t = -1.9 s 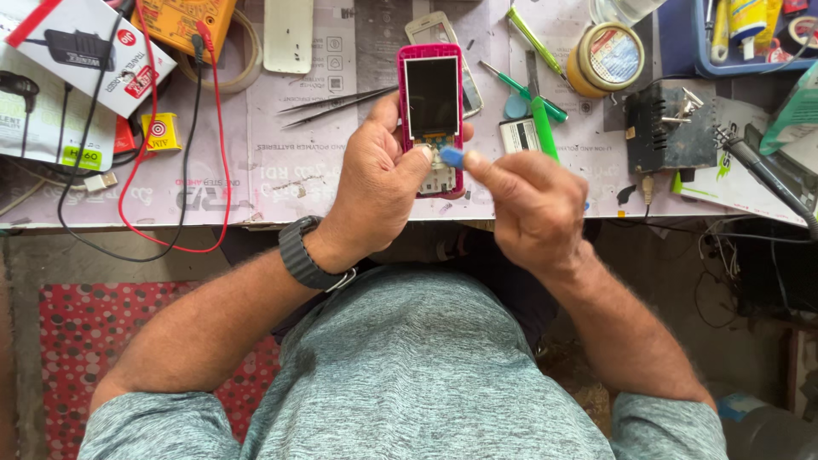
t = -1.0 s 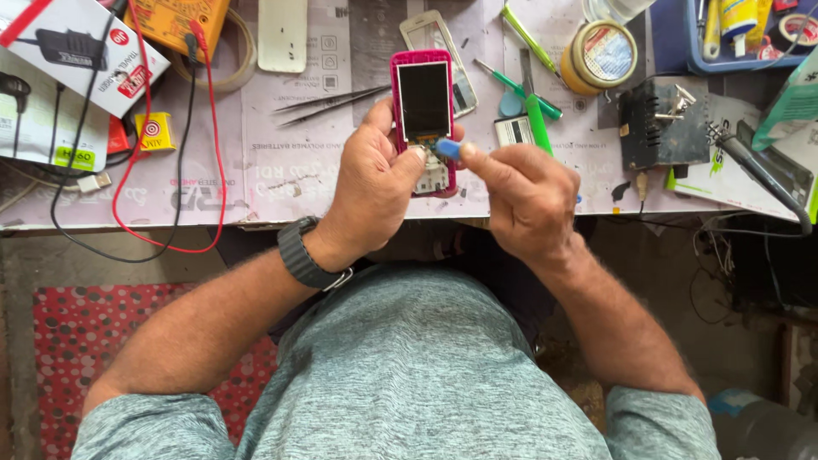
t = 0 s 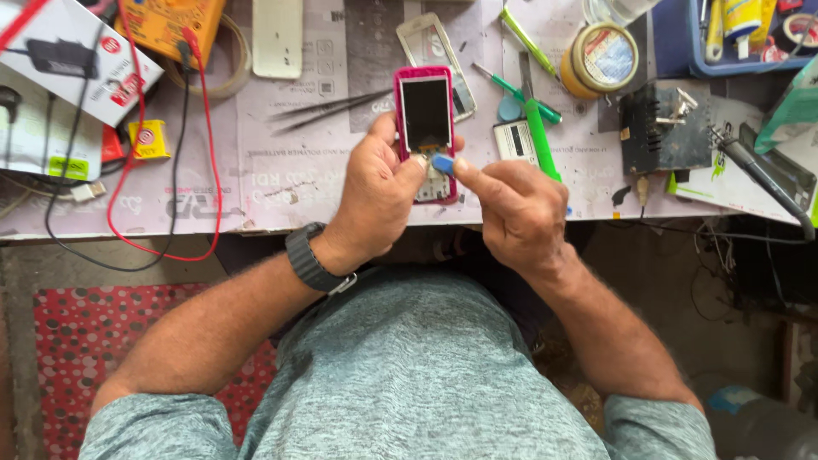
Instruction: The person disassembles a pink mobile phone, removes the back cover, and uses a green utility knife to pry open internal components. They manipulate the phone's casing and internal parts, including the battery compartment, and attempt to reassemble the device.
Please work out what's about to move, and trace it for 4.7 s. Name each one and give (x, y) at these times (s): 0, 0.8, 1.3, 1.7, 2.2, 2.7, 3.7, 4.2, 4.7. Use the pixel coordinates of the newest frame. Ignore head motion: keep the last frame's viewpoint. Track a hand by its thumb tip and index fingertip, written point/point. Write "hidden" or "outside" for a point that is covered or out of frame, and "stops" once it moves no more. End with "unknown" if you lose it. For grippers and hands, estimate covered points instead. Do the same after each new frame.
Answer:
pink mobile phone: (426, 134) (442, 173) (448, 183) (450, 188) (446, 191) (447, 191) (451, 191) stops
blue toothbrush: (445, 165) (459, 162) (473, 114) (496, 173) (449, 160) (489, 130) (602, 154) stops
left hand: (426, 154)/(437, 119) (433, 193)/(451, 146) (439, 200)/(458, 158) (441, 200)/(459, 164) (438, 209)/(459, 168) (439, 210)/(458, 171) (443, 211)/(464, 171) (442, 215)/(462, 173) (442, 202)/(462, 174)
right hand: (481, 181)/(459, 162) (502, 176)/(476, 154) (507, 123)/(482, 104) (475, 174)/(448, 161) (491, 168)/(463, 154) (526, 146)/(505, 122) (481, 187)/(498, 121) (437, 201)/(449, 141) (460, 143)/(453, 146)

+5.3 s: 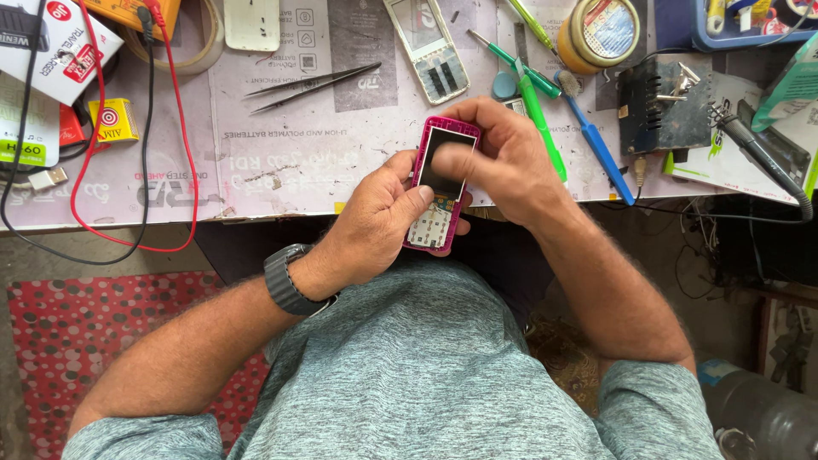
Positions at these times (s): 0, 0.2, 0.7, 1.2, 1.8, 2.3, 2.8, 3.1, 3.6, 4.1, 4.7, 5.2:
pink mobile phone: (440, 184) (440, 183) (436, 176) (426, 164) (395, 153) (376, 130) (354, 108) (362, 105) (370, 111) (391, 115) (406, 120) (414, 135)
white phone front cover with keypad: (428, 46) (428, 46) (428, 46) (428, 46) (428, 46) (454, 54) (462, 137) (444, 154) (447, 173) (468, 127) (463, 120) (458, 117)
left hand: (429, 185)/(449, 164) (427, 186)/(448, 163) (428, 199)/(437, 147) (420, 191)/(431, 145) (405, 174)/(404, 136) (383, 143)/(387, 107) (363, 124)/(363, 84) (392, 132)/(376, 89) (400, 140)/(382, 94) (346, 109)/(401, 99) (373, 121)/(415, 104) (398, 143)/(422, 114)
right hand: (445, 150)/(441, 130) (449, 152)/(441, 127) (445, 214)/(453, 117) (432, 206)/(437, 127) (515, 146)/(513, 104) (443, 107)/(478, 58) (485, 177)/(522, 127) (464, 189)/(498, 131) (505, 155)/(453, 157) (534, 145)/(477, 106) (512, 150)/(473, 107) (502, 144)/(470, 101)

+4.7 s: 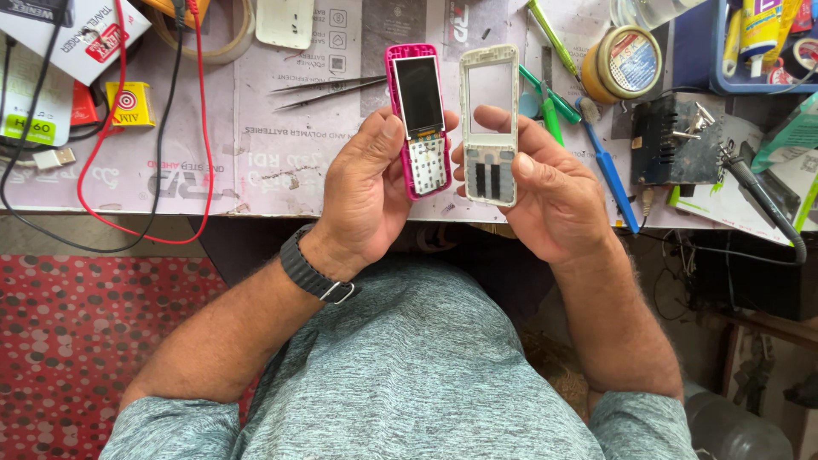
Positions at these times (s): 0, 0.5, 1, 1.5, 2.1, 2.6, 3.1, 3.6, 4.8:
pink mobile phone: (419, 121) (426, 138) (429, 140) (436, 141) (438, 148) (441, 150) (449, 149) (441, 160) (441, 174)
white phone front cover with keypad: (489, 125) (483, 120) (471, 126) (464, 127) (450, 149) (451, 150) (456, 148) (442, 161) (441, 181)
left hand: (387, 119)/(429, 107) (410, 144)/(434, 117) (430, 158)/(431, 114) (439, 165)/(437, 118) (450, 183)/(443, 123) (452, 188)/(444, 123) (449, 185)/(449, 139) (427, 161)/(431, 132) (423, 171)/(423, 151)
right hand: (522, 160)/(484, 115) (512, 154)/(482, 109) (491, 167)/(471, 114) (475, 176)/(465, 120) (452, 205)/(459, 137) (453, 207)/(460, 139) (445, 208)/(457, 139) (471, 181)/(463, 158) (463, 197)/(471, 179)

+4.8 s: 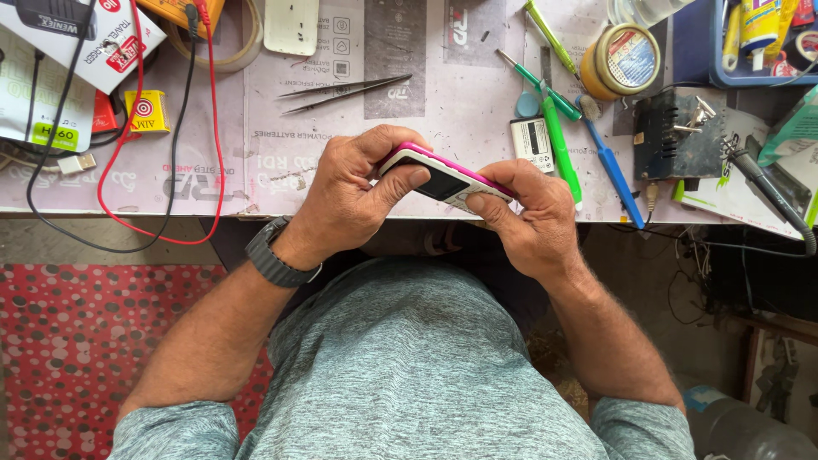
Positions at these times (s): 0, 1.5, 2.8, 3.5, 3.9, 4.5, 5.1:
pink mobile phone: (446, 179) (465, 160) (470, 157) (466, 172) (460, 166) (453, 158) (465, 170)
white phone front cover with keypad: (446, 185) (466, 153) (433, 125) (414, 138) (431, 145) (457, 155) (466, 170)
left hand: (428, 175)/(429, 156) (446, 176)/(434, 115) (451, 183)/(461, 113) (437, 205)/(451, 110) (438, 187)/(451, 113) (435, 179)/(432, 96) (440, 201)/(442, 105)
right hand: (469, 201)/(476, 183) (502, 197)/(490, 164) (535, 167)/(492, 144) (529, 158)/(468, 151) (521, 174)/(477, 153) (479, 205)/(474, 163) (462, 209)/(480, 160)

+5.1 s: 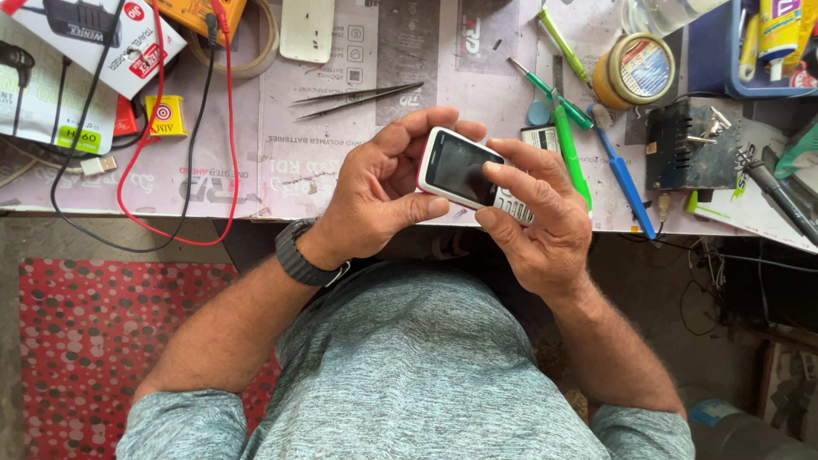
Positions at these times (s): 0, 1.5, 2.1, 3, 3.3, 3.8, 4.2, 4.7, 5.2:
pink mobile phone: (476, 178) (487, 187) (478, 194) (478, 194) (478, 191) (477, 189) (478, 191) (473, 191) (469, 183)
white phone front cover with keypad: (477, 178) (486, 193) (478, 200) (477, 200) (478, 198) (476, 195) (477, 199) (473, 198) (470, 180)
left hand: (450, 208)/(453, 114) (447, 191)/(454, 156) (460, 207)/(463, 178) (462, 208)/(463, 178) (465, 205)/(463, 176) (459, 201)/(458, 170) (443, 196)/(447, 167) (438, 195)/(443, 168) (437, 151)/(453, 150)
right hand: (473, 216)/(490, 168) (497, 211)/(537, 144) (498, 217)/(506, 183) (505, 208)/(503, 184) (505, 204)/(501, 182) (519, 204)/(498, 178) (532, 224)/(510, 183) (531, 209)/(504, 186) (484, 219)/(492, 188)

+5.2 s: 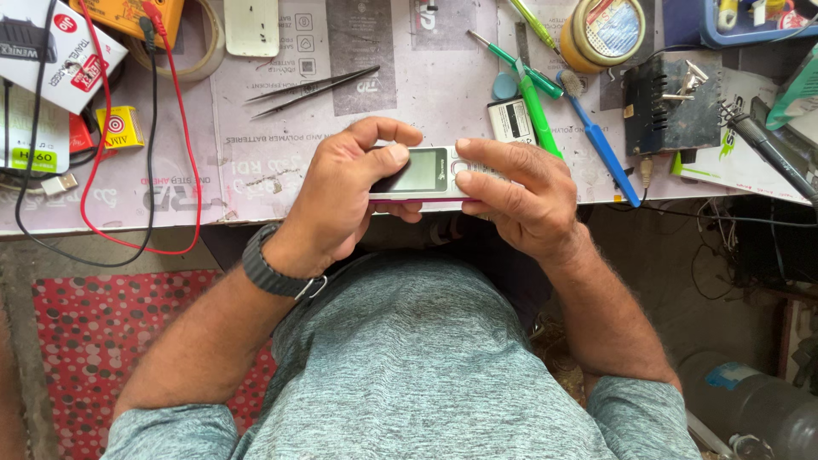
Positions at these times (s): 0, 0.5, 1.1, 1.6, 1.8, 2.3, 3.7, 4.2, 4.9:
pink mobile phone: (437, 174) (441, 188) (457, 186) (450, 153) (446, 166) (461, 173) (480, 168) (467, 172) (423, 150)
white phone front cover with keypad: (437, 171) (445, 179) (457, 178) (451, 142) (447, 160) (459, 167) hidden (436, 180) hidden
left hand: (401, 145)/(420, 142) (431, 208)/(428, 173) (429, 216)/(426, 173) (407, 163)/(406, 137) (409, 184)/(415, 159) (456, 186)/(461, 150) (456, 236)/(460, 132) (476, 207)/(475, 147) (412, 144)/(443, 96)
right hand: (455, 209)/(458, 177) (486, 197)/(482, 160) (506, 190)/(499, 157) (496, 175)/(509, 135) (479, 183)/(492, 153) (456, 184)/(472, 156) (516, 134)/(508, 126) (483, 132)/(468, 144) (462, 164)/(462, 167)

